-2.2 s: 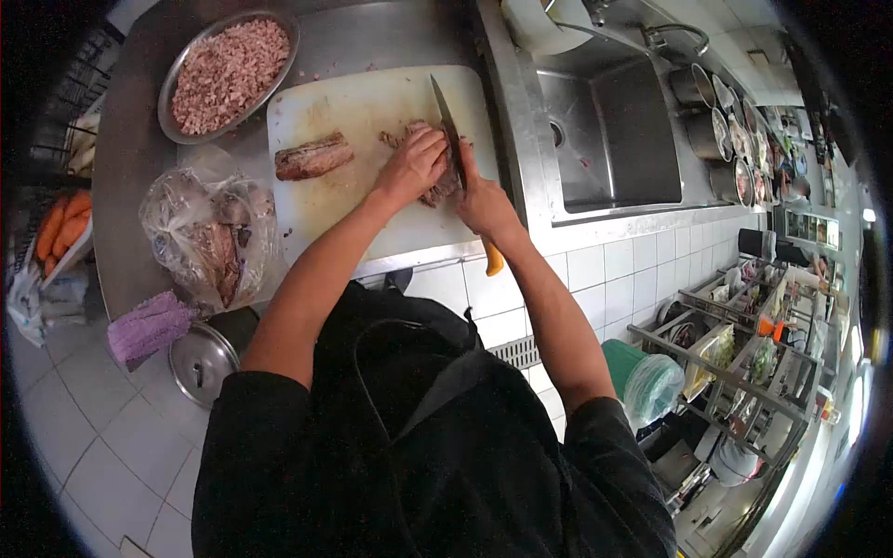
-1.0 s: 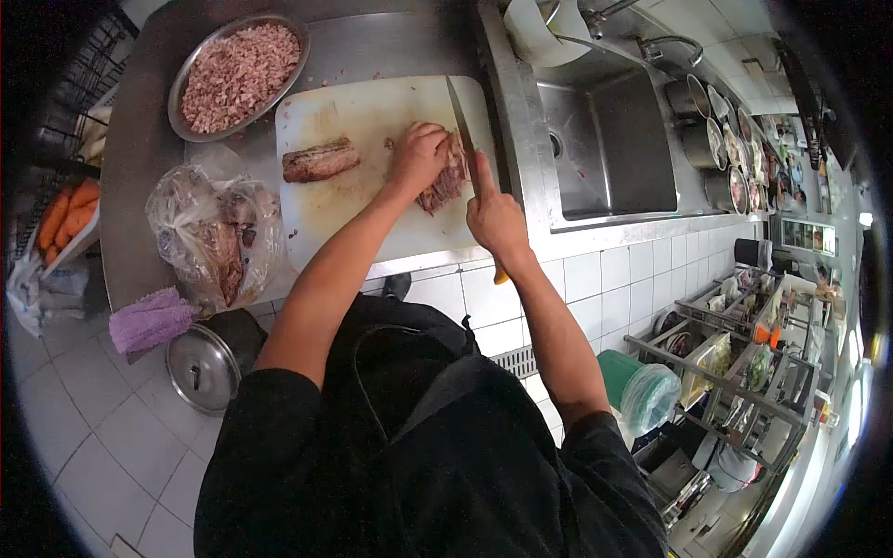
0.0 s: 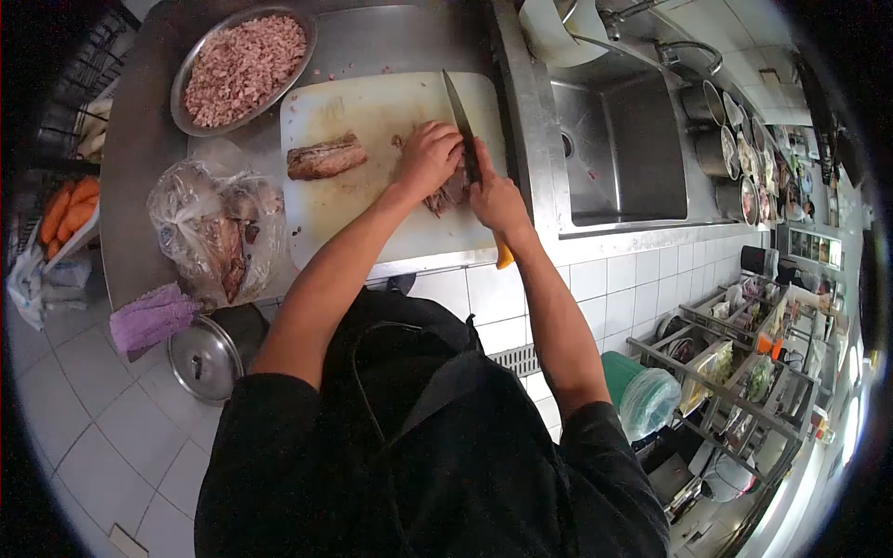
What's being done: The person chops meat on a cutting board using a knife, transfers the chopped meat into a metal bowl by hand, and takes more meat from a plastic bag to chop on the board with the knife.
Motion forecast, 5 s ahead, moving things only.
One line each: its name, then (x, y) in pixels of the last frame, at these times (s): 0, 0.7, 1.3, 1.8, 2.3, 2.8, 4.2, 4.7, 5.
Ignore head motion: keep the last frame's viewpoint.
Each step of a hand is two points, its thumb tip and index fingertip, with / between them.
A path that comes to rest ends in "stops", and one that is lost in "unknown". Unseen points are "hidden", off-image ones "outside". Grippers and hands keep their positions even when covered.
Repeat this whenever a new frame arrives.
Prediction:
knife with yellow handle: (473, 166) (464, 182) (471, 178) (466, 159) (465, 191) (461, 169) (457, 169) (468, 187) (469, 213)
left hand: (459, 148)/(459, 138) (450, 173)/(450, 162) (451, 173)/(452, 159) (452, 168)/(456, 149) (444, 170)/(446, 152) (445, 169)/(446, 151) (440, 159)/(441, 141) stops
right hand: (473, 184)/(485, 135) (465, 200)/(481, 146) (474, 201)/(483, 148) (467, 171)/(473, 125) (466, 217)/(473, 165) (450, 175)/(471, 123) (443, 175)/(462, 129) (469, 199)/(477, 145) (472, 225)/(481, 170)

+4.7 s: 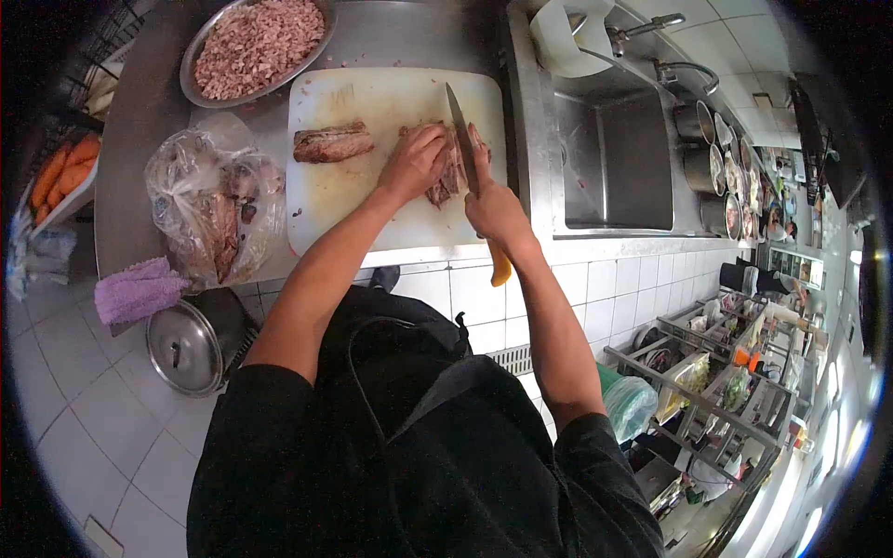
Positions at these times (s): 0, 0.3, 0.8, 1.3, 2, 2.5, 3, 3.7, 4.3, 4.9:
knife with yellow handle: (473, 181) (473, 206) (475, 164) (502, 187) (465, 173) (471, 175) (460, 167) (463, 168) (467, 171) (460, 190)
left hand: (444, 153)/(447, 141) (445, 153)/(446, 140) (444, 155)/(447, 140) (463, 189)/(467, 176) (439, 155)/(440, 147) (452, 161)/(451, 155) (452, 157)/(451, 150) (453, 158)/(454, 152) (442, 154)/(444, 143) (444, 154)/(446, 138)
right hand: (473, 193)/(485, 142) (475, 218)/(487, 166) (478, 195)/(492, 145) (493, 216)/(515, 174) (462, 200)/(481, 152) (468, 196)/(486, 148) (449, 193)/(474, 148) (460, 199)/(478, 154) (464, 195)/(482, 174) (455, 215)/(467, 213)

